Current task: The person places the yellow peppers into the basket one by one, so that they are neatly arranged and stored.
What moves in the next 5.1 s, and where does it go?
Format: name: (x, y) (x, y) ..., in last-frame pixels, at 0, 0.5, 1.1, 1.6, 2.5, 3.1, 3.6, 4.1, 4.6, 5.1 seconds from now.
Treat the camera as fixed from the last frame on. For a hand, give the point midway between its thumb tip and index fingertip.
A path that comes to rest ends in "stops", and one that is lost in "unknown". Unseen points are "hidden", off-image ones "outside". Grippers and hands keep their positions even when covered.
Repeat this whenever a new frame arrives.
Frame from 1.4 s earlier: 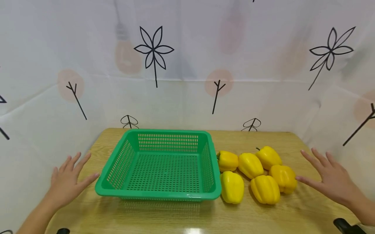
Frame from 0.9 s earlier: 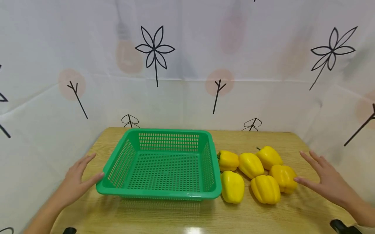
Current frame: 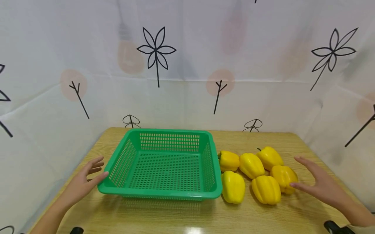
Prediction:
yellow bell pepper: (285, 179) (285, 179) (285, 179) (284, 178) (285, 176) (287, 171) (286, 167) (279, 163) (271, 158) (263, 154)
right hand: (299, 170) (294, 173) (290, 177) (287, 178) (290, 177) (293, 171) (292, 167) (286, 163) (276, 158) (269, 154)

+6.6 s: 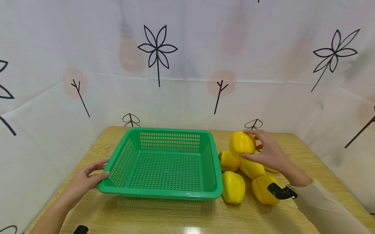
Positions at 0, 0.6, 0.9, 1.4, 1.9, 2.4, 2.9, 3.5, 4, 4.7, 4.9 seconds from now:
yellow bell pepper: (242, 144) (229, 141) (220, 140) (210, 138) (196, 136) (185, 135) (176, 136) (167, 138) (160, 140) (149, 146) (147, 150)
right hand: (249, 144) (234, 141) (226, 139) (215, 137) (201, 135) (189, 134) (180, 136) (171, 138) (164, 140) (152, 146) (151, 151)

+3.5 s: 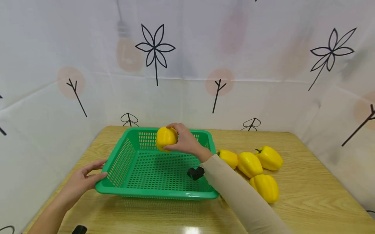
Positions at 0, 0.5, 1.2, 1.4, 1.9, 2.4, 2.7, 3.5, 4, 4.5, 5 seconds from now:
yellow bell pepper: (166, 138) (159, 141) (148, 147) (146, 151) (144, 157) stops
right hand: (170, 138) (163, 140) (151, 147) (149, 151) (149, 157) (148, 154) (149, 151) (153, 139) (158, 137) (166, 141) (184, 145)

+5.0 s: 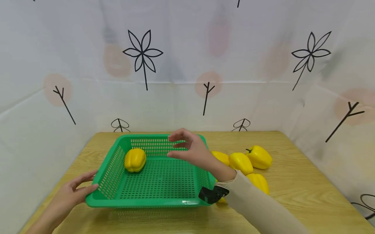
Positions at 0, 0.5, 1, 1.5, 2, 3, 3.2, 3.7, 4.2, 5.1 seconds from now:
right hand: (174, 147) (192, 152) (207, 154) (219, 155) (227, 157) (238, 169) (240, 173) (247, 180) (253, 186) (258, 189)

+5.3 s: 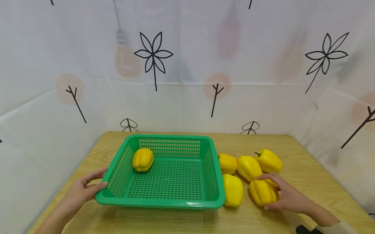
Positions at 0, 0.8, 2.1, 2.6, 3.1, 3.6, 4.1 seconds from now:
yellow bell pepper: (264, 192) (263, 192) (255, 176) (245, 169) (235, 166) (229, 162) (219, 159)
right hand: (266, 194) (264, 194) (255, 175) (247, 168) (238, 165) (229, 162) (219, 159)

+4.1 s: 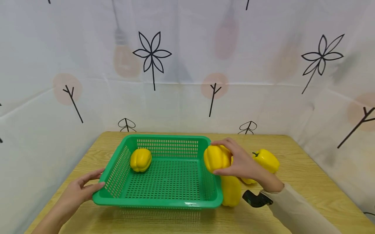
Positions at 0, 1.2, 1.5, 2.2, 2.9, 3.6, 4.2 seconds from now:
yellow bell pepper: (217, 159) (189, 150) (182, 150) (172, 151) (164, 155) (161, 159) (162, 161)
right hand: (217, 159) (188, 151) (182, 151) (171, 152) (163, 155) (165, 156) (171, 143)

